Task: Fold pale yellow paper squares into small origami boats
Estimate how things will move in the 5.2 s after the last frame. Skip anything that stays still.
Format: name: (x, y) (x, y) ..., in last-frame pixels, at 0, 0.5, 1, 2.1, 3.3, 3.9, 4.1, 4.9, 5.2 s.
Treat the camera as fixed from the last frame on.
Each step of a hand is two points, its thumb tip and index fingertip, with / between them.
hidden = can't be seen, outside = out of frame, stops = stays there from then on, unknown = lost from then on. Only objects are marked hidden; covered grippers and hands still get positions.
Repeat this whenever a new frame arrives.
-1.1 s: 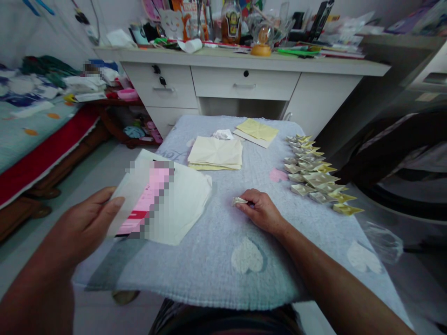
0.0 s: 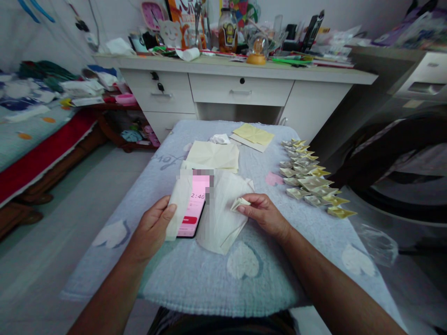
smartphone with pink screen: (195, 203) (193, 202) (184, 200) (132, 207) (135, 209) (134, 210) (136, 209) hidden hidden
large cream paper sheet: (217, 210) (216, 207) (207, 205) (158, 207) (159, 209) (158, 209) (159, 209) (155, 205) (154, 202)
left hand: (180, 206)/(185, 198) (179, 205)/(183, 197) (170, 200)/(175, 198) (121, 201)/(120, 204) (124, 199)/(125, 204) (121, 197)/(124, 206) (127, 200)/(127, 205) (162, 214)/(152, 207) (160, 212)/(147, 203)

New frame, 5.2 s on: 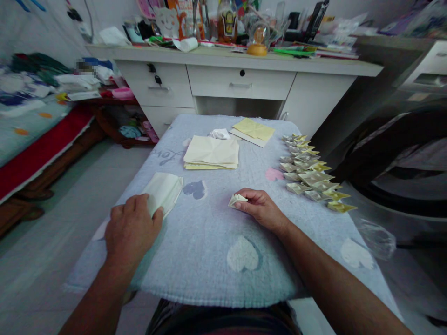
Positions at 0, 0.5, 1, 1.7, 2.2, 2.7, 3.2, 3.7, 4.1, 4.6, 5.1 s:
small folded pale yellow origami boat: (237, 199) (236, 202) (237, 202) (234, 203) (235, 197) (236, 202) (234, 207) (234, 209) (233, 209) (233, 207) (232, 205)
large cream paper sheet: (154, 197) (144, 208) stops
left hand: (160, 207)/(147, 198) (208, 212)/(205, 194) (237, 202)/(236, 202) (235, 204)/(233, 199) (235, 199)/(229, 196) (229, 201)/(233, 203) (225, 207)/(231, 209) (231, 210)/(232, 212) (230, 209)/(231, 213) (230, 208)/(231, 212) (229, 205)/(228, 210)
right hand: (235, 205)/(232, 205) (233, 206)/(230, 207) (231, 207)/(231, 209) (235, 200)/(239, 205) (233, 203)/(237, 202) (245, 203)/(236, 202) (243, 208)/(235, 207) (239, 210)/(232, 209) (236, 210)/(231, 211) (234, 207)/(233, 209) (234, 205)/(235, 206)

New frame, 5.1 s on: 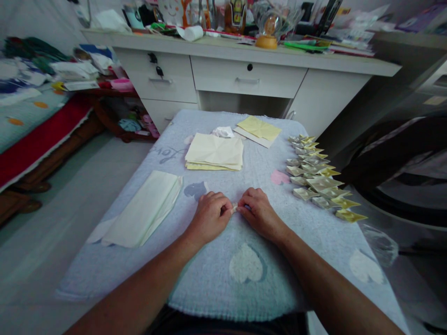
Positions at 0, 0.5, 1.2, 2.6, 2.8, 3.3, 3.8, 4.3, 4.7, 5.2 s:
left hand: (232, 208)/(230, 214) (231, 210)/(228, 214) (230, 210)/(227, 206) (235, 206)/(232, 208) (235, 206)/(233, 207) (233, 203)/(234, 192) (234, 203)/(238, 196) (235, 205)/(240, 200) stops
right hand: (237, 208)/(238, 210) (237, 207)/(238, 210) (237, 207)/(238, 205) (238, 206)/(239, 211) (238, 205)/(240, 211) (240, 208)/(242, 201) (241, 205)/(240, 203) (241, 205)/(242, 208) (239, 207)/(240, 204) (239, 206)/(241, 213)

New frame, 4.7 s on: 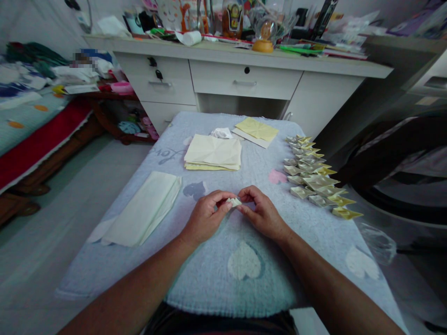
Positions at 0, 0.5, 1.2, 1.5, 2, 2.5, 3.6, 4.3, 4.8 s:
left hand: (231, 203)/(238, 200) (234, 204)/(238, 200) (236, 205)/(237, 203) (237, 206)/(236, 195) (239, 207)/(234, 200) (238, 207)/(235, 211) (236, 206)/(232, 214) (237, 210)/(236, 198) (234, 204)/(234, 209)
right hand: (237, 206)/(239, 202) (237, 204)/(239, 212) (236, 206)/(240, 213) (240, 201)/(247, 212) (237, 204)/(240, 210) (240, 201)/(242, 206) (237, 204)/(240, 210) stops

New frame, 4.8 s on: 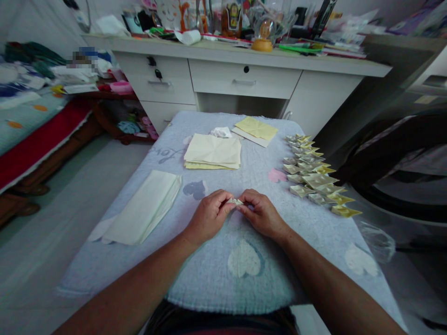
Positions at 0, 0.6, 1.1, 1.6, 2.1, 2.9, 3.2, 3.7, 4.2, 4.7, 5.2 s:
left hand: (234, 203)/(234, 208) (236, 208)/(236, 203) (234, 205)/(237, 206) (229, 199)/(232, 202) (226, 194)/(226, 196) (231, 196)/(230, 198) (231, 197)/(229, 197) (235, 201)/(232, 203) (236, 201)/(236, 201) (235, 209)/(234, 193) (230, 207)/(230, 201)
right hand: (235, 205)/(238, 210) (240, 202)/(241, 203) (240, 203)/(239, 207) (246, 196)/(246, 199) (249, 193)/(248, 196) (239, 202)/(240, 196) (242, 199)/(243, 200) (239, 203)/(240, 200) (239, 203)/(239, 201) (243, 199)/(243, 196) (254, 197)/(248, 191)

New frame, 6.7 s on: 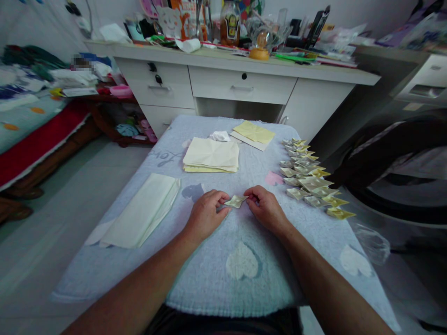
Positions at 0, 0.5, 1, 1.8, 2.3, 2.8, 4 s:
left hand: (228, 209)/(229, 201) (227, 205)/(230, 205) (231, 209)/(234, 197) (234, 205)/(235, 206) (235, 206)/(236, 209) (232, 204)/(231, 197) (238, 206)/(240, 200)
right hand: (250, 200)/(244, 196) (248, 199)/(244, 199) (249, 200)/(245, 201) (238, 208)/(237, 212) (235, 209)/(237, 213) (237, 207)/(237, 197) (239, 207)/(241, 207)

